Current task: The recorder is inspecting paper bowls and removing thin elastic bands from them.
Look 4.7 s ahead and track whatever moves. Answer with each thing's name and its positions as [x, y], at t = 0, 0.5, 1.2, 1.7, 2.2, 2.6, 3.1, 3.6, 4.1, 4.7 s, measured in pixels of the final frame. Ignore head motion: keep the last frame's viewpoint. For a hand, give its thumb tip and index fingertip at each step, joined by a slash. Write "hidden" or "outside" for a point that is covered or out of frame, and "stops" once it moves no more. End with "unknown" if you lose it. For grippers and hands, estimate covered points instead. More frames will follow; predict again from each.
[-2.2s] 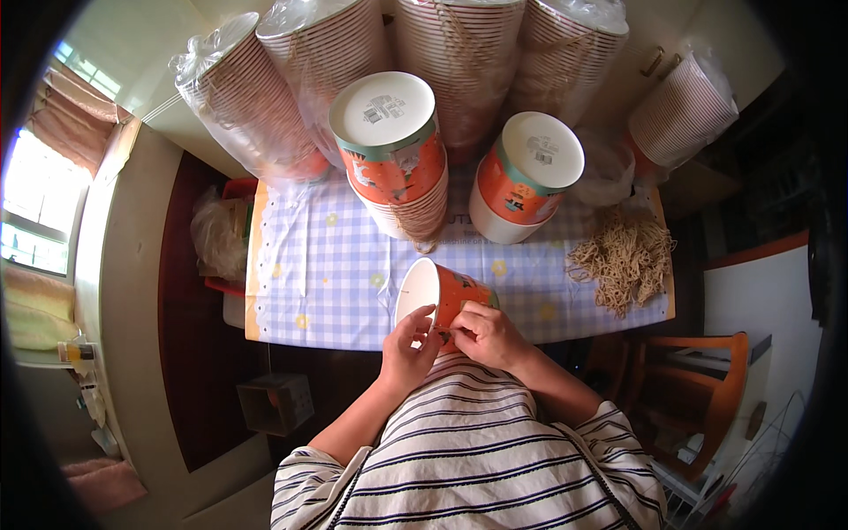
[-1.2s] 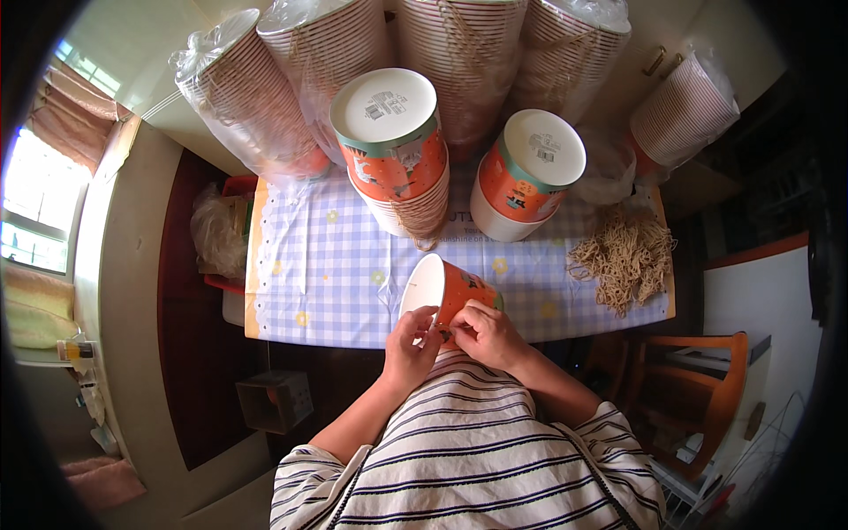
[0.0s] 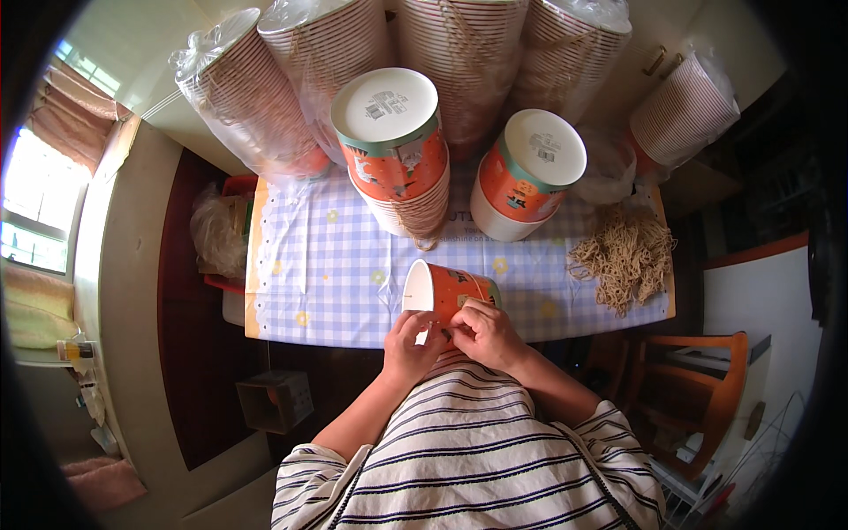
orange printed paper bowl: [449, 299] [449, 299] [450, 298] [450, 297] [451, 296] [452, 299] [452, 300] [452, 300] [452, 301] [429, 281]
left hand: [436, 327]/[435, 316] [437, 326]/[437, 316] [433, 335]/[434, 308] [433, 335]/[440, 309] [436, 335]/[439, 310] [441, 333]/[438, 308] [445, 334]/[442, 311] [444, 334]/[444, 313] [444, 335]/[438, 308] [418, 337]/[434, 324]
right hand: [456, 328]/[459, 324] [459, 328]/[462, 324] [458, 326]/[460, 320] [450, 329]/[456, 322] [452, 333]/[458, 324] [452, 333]/[457, 327] [456, 336]/[463, 331] [459, 336]/[465, 333] [457, 332]/[464, 327] [489, 323]/[487, 316]

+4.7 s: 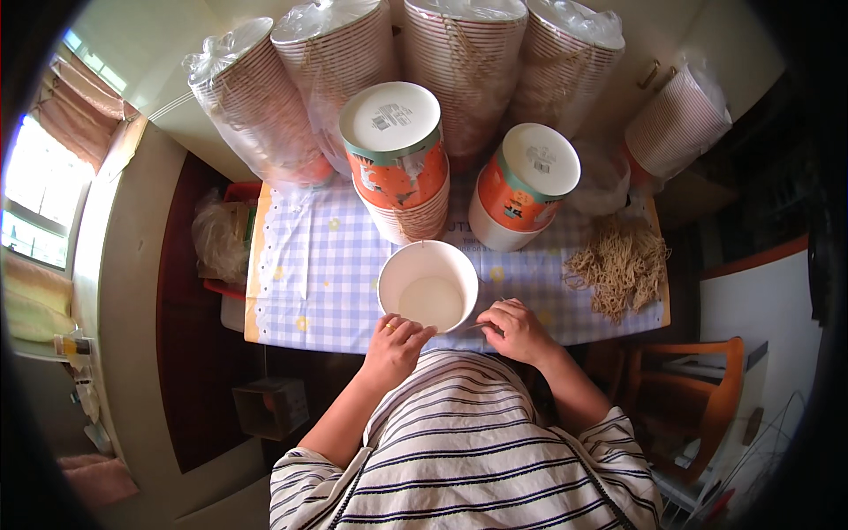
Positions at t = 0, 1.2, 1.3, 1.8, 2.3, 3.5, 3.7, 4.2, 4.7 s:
left hand: [417, 342]/[433, 329] [433, 330]/[437, 318] [433, 331]/[437, 318] [432, 333]/[431, 326] [437, 330]/[438, 312] [436, 335]/[435, 312] [436, 335]/[435, 313] [434, 339]/[435, 316] [435, 343]/[440, 317]
right hand: [486, 329]/[485, 322] [453, 328]/[459, 320] [452, 328]/[458, 321] [450, 330]/[453, 328] [449, 333]/[454, 330] [446, 337]/[454, 333] stops

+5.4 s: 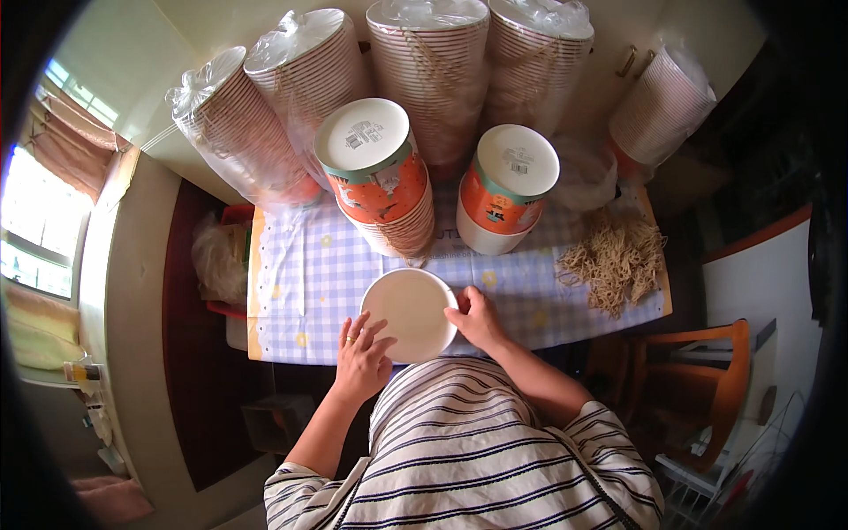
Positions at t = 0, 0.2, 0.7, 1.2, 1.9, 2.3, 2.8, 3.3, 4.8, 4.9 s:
orange printed paper bowl: [409, 315] [391, 321] [383, 314] [383, 312] [386, 312] [385, 312] [381, 315] [391, 301] [355, 136] [360, 143]
left hand: [384, 353]/[394, 343] [428, 336]/[417, 315] [424, 340]/[423, 318] [422, 342]/[423, 322] [421, 335]/[418, 322] [417, 333]/[412, 332] [414, 338]/[408, 335] [397, 352]/[401, 342] [406, 334]/[407, 325] [406, 334]/[407, 325]
right hand: [445, 309]/[459, 304] [427, 328]/[440, 325] [440, 327]/[441, 314] [432, 326]/[433, 320] [427, 328]/[432, 320] [421, 338]/[429, 330] [418, 340]/[425, 333] [443, 326]/[455, 299] [398, 113]/[401, 115] [399, 118]/[403, 118]

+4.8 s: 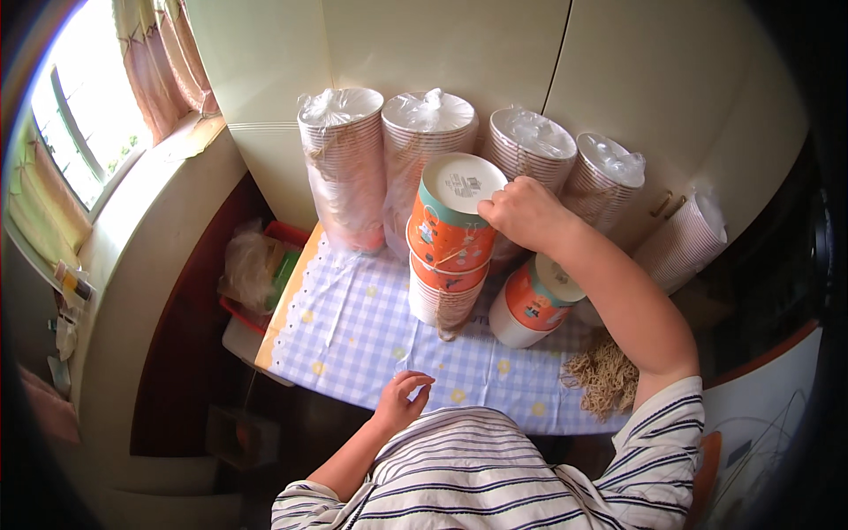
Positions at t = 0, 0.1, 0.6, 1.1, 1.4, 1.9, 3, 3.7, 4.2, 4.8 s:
orange printed paper bowl: [454, 215] [455, 221] [452, 233] stops
orange printed paper bowl: [546, 289] [546, 289] [546, 289] [546, 289] [546, 289] [543, 289] [632, 263] [483, 368] [497, 398] [514, 390]
left hand: [429, 389]/[432, 381] [428, 389]/[432, 381] [434, 390]/[438, 383] [435, 393]/[439, 386] [435, 396]/[440, 388] [434, 404]/[437, 398] [449, 415]/[450, 409] [454, 362]/[454, 348] [463, 360]/[472, 347] [462, 378]/[473, 352]
right hand: [497, 210]/[499, 212] [495, 214]/[498, 215] [489, 227]/[492, 228] [488, 233]/[493, 234] [488, 236]/[493, 237] [533, 275]/[540, 254] [669, 302]/[678, 295] [540, 374]/[531, 368] [557, 366]/[550, 344] [582, 366]/[577, 341]

